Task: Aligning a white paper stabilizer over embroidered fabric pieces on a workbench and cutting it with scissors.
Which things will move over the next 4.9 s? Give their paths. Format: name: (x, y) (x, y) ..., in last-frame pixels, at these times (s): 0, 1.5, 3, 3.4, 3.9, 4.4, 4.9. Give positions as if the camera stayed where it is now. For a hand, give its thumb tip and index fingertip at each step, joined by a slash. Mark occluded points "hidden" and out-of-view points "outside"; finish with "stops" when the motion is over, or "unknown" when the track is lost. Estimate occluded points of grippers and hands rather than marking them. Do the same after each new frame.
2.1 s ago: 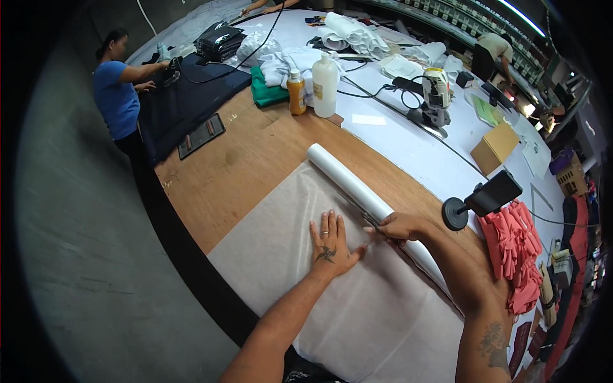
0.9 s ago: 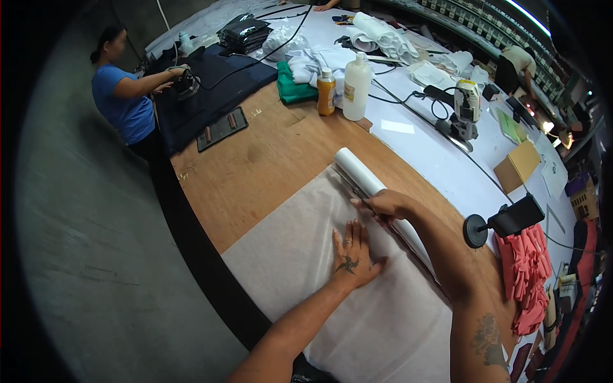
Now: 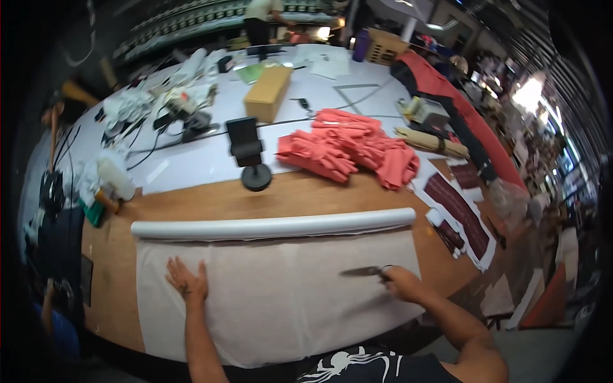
metal scissors: (370, 272) (461, 260) stops
white stabilizer sheet: (283, 297) (279, 296) (263, 341) (266, 337) (302, 329) (354, 277) (390, 284)
left hand: (202, 264)/(175, 258) (262, 308)/(251, 301) (359, 334)/(340, 346) (325, 364)/(322, 366) outside outside outside
right hand: (385, 283)/(385, 280) (413, 256)/(415, 258) (385, 348)/(367, 337) (409, 305)/(384, 287) (428, 100)/(411, 92) (474, 149)/(470, 144) (506, 163)/(501, 156)

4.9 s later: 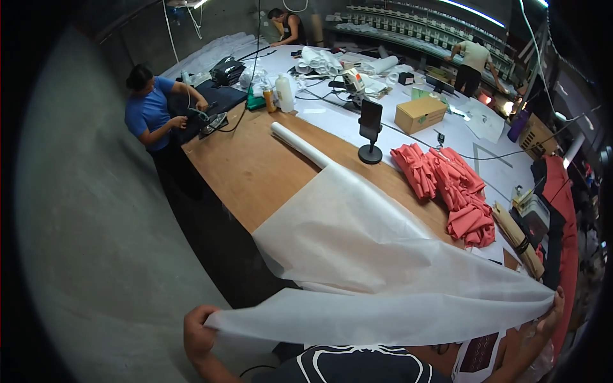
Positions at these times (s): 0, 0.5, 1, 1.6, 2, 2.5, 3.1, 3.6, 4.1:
white stabilizer sheet: (378, 268) (339, 247) (333, 251) (338, 243) (347, 241) (350, 237) (350, 237) (352, 237) (334, 264)
white stabilizer roll: (311, 153) (311, 153) (311, 153) (311, 153) (358, 159) (373, 162) (364, 173) stops
left hand: (214, 315)/(219, 314) (212, 309)/(214, 320) (227, 308)/(226, 313) (240, 233)/(235, 231) (326, 191)/(320, 183) (323, 186)/(319, 180) (325, 179)/(324, 178) (332, 210)/(332, 204) (329, 230)/(325, 222)
right hand: (558, 294)/(559, 285) (430, 141)/(431, 135) (341, 169)/(343, 168) (431, 240)/(437, 226) (424, 265)/(434, 252) (437, 238)/(445, 225) (424, 240)/(429, 238) (404, 217)/(414, 194) (364, 218)/(368, 211)

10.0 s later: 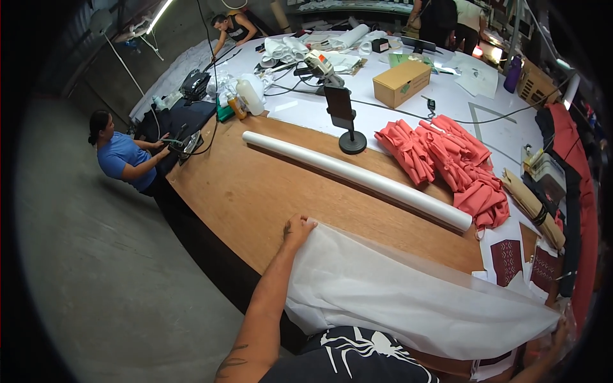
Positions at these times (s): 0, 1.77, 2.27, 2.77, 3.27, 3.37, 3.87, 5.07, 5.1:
white stabilizer sheet: (402, 297) (177, 206) (306, 221) (320, 209) (279, 75) (270, 65) (303, 178) (330, 233) (331, 234)
left hand: (315, 224)/(306, 219) (122, 105)/(131, 100) (210, 103)/(210, 106) (233, 118)/(233, 123) (158, 80)/(162, 81) (152, 94)/(156, 96) (169, 152)/(177, 151) (198, 208)/(196, 202) (195, 208)/(192, 202)

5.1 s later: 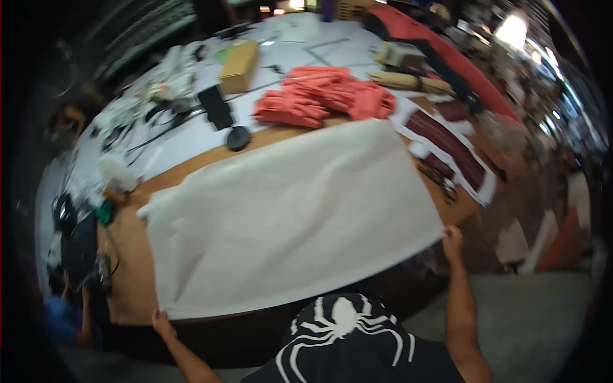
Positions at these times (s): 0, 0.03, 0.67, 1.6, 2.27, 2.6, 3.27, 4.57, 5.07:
white stabilizer sheet: (292, 215) (294, 216) (315, 217) (297, 222) (289, 215) (278, 230) (282, 224) (298, 231) (270, 240)
left hand: (166, 307)/(158, 304) (163, 310)/(156, 307) (158, 300)/(154, 298) (174, 286)/(161, 283) (185, 275)/(176, 272) (161, 258)/(159, 257) (163, 204)/(160, 205) (155, 271)/(147, 273) (215, 320)/(220, 305)
right hand: (449, 237)/(449, 233) (445, 234)/(446, 230) (447, 232)/(447, 230) (441, 237)/(443, 235) (465, 230)/(470, 226) (463, 226)/(465, 226) (462, 228)/(464, 228) (470, 227)/(467, 230) (467, 211)/(462, 210)

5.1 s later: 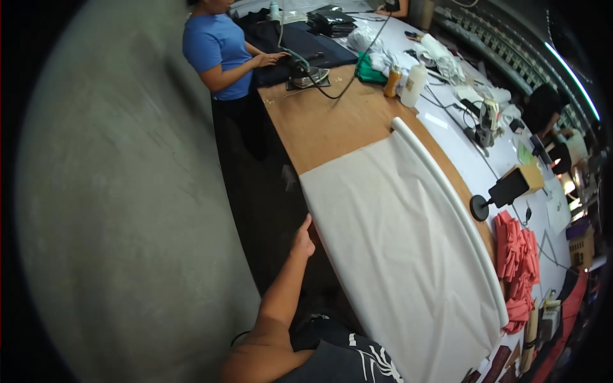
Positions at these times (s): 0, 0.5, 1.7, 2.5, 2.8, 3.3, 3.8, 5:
white stabilizer sheet: (402, 259) (410, 259) (406, 253) (460, 244) (498, 228) (453, 265) (420, 269) (416, 267)
left hand: (307, 214)/(321, 215) (316, 199)/(302, 193) (301, 186)/(293, 184) (351, 60)/(343, 53) (339, 25)/(333, 20) (297, 131)/(299, 126) (293, 171)/(291, 162) (416, 206)/(416, 183)
right hand: outside outside outside (539, 375)/(541, 367) unknown

